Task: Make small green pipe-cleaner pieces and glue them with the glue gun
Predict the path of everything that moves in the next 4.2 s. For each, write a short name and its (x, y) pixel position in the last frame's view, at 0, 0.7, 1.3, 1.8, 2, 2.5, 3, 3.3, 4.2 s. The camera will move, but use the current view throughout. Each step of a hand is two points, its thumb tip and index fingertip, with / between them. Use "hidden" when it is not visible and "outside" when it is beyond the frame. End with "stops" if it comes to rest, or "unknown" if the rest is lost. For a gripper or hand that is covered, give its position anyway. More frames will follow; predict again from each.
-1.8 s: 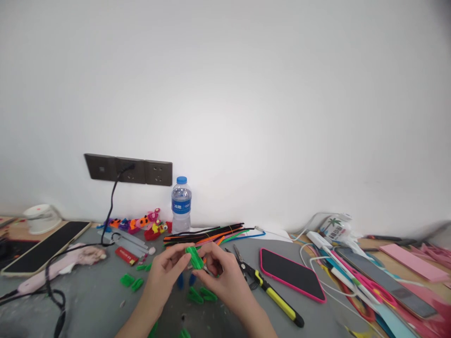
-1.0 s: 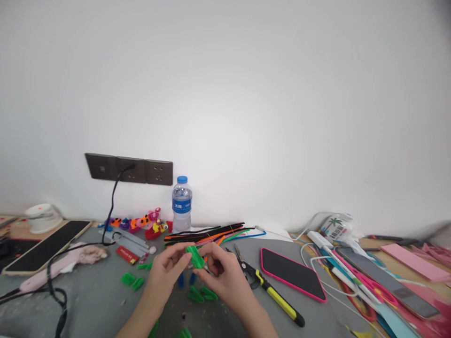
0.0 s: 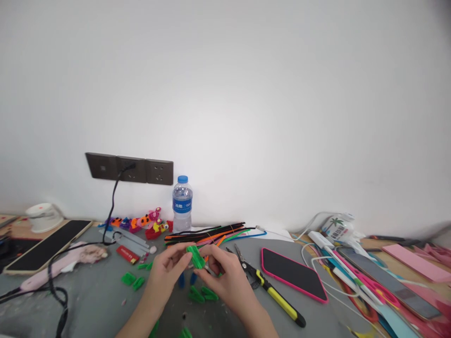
right hand: (200, 271)/(198, 261) (198, 271)/(198, 261) (198, 271)/(198, 260) (198, 271)/(198, 260) (201, 266)/(204, 250) (211, 245)/(210, 244) (205, 251)/(204, 248) (204, 252)/(205, 251) (201, 254)/(206, 253)

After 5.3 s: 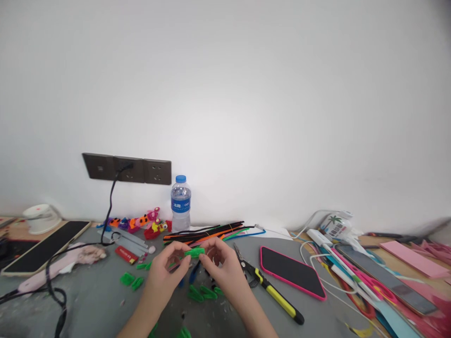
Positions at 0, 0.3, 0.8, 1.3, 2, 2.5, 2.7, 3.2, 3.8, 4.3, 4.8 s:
green folded pipe-cleaner piece: (195, 253) (196, 254) (197, 255) (196, 253) (199, 255) (200, 256) (199, 256) (200, 257) (201, 257) (200, 262) (200, 262)
left hand: (189, 256)/(189, 255) (189, 257)/(190, 257) (189, 258)/(190, 261) (189, 258)/(188, 260) (192, 261)/(190, 264) (194, 262)/(191, 264) (193, 262)/(191, 264) (193, 263)/(192, 264) (194, 259)/(195, 256) (195, 265)/(198, 260) (195, 264)/(197, 260)
right hand: (201, 255)/(202, 253) (202, 257)/(203, 255) (202, 259)/(205, 256) (199, 255)/(203, 254) (200, 258)/(205, 256) (202, 261)/(206, 257) (203, 262)/(207, 258) (203, 262)/(206, 259) (205, 259)/(206, 257) (205, 263)/(204, 263) (205, 264)/(203, 266)

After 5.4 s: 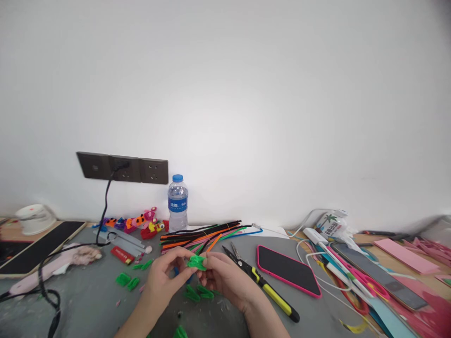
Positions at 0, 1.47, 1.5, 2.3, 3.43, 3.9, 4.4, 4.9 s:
green folded pipe-cleaner piece: (197, 263) (197, 264) (198, 265) (194, 255) (195, 255) (192, 251) (203, 263) (209, 264)
left hand: (193, 264)/(194, 262) (193, 266)/(196, 260) (193, 265)/(196, 260) (189, 261)/(189, 255) (191, 260)/(194, 252) (189, 255)/(190, 251) (195, 258)/(198, 257) (201, 271)/(205, 261)
right hand: (201, 264)/(200, 269) (201, 264)/(201, 270) (200, 264)/(201, 270) (200, 251)/(200, 256) (201, 249)/(203, 257) (210, 237)/(207, 247) (111, 272)/(93, 264) (27, 296)/(24, 282)

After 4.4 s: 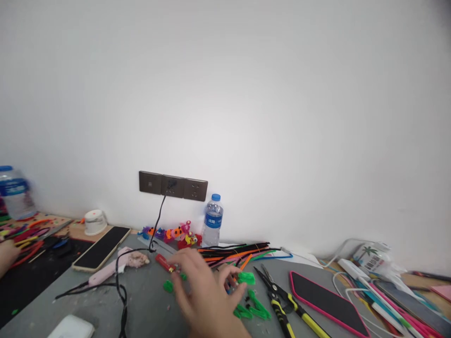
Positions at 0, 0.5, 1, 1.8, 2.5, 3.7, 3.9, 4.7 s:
green folded pipe-cleaner piece: (246, 279) (249, 281) (247, 285) (257, 301) (233, 260) (233, 266) (229, 263) (224, 258)
pink hot glue gun: (124, 260) (126, 258) (122, 261) (120, 251) (262, 264) (272, 267) (263, 271) (256, 275)
left hand: (237, 273)/(240, 273) (241, 287)/(245, 278) (242, 290)/(251, 284) (247, 305)/(257, 300) (230, 267)/(230, 261) (230, 269)/(229, 263) (227, 266)/(226, 261) (225, 262)/(223, 257)
right hand: (179, 273)/(168, 264) (102, 285)/(99, 273) (96, 301)/(98, 281) (113, 283)/(111, 272) (257, 295)/(247, 304) (268, 275)/(250, 271) (264, 278)/(248, 285) (257, 283)/(243, 294)

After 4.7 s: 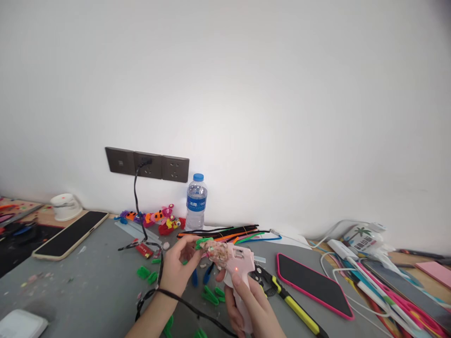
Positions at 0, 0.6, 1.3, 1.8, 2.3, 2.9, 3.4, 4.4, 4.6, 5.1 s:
right hand: (235, 272)/(220, 281) (234, 272)/(221, 284) (234, 272)/(221, 281) (235, 272)/(223, 282) (234, 270)/(224, 285) (237, 271)/(223, 276) (235, 271)/(227, 287) (236, 269)/(228, 288) (235, 268)/(228, 286) (238, 267)/(229, 284)

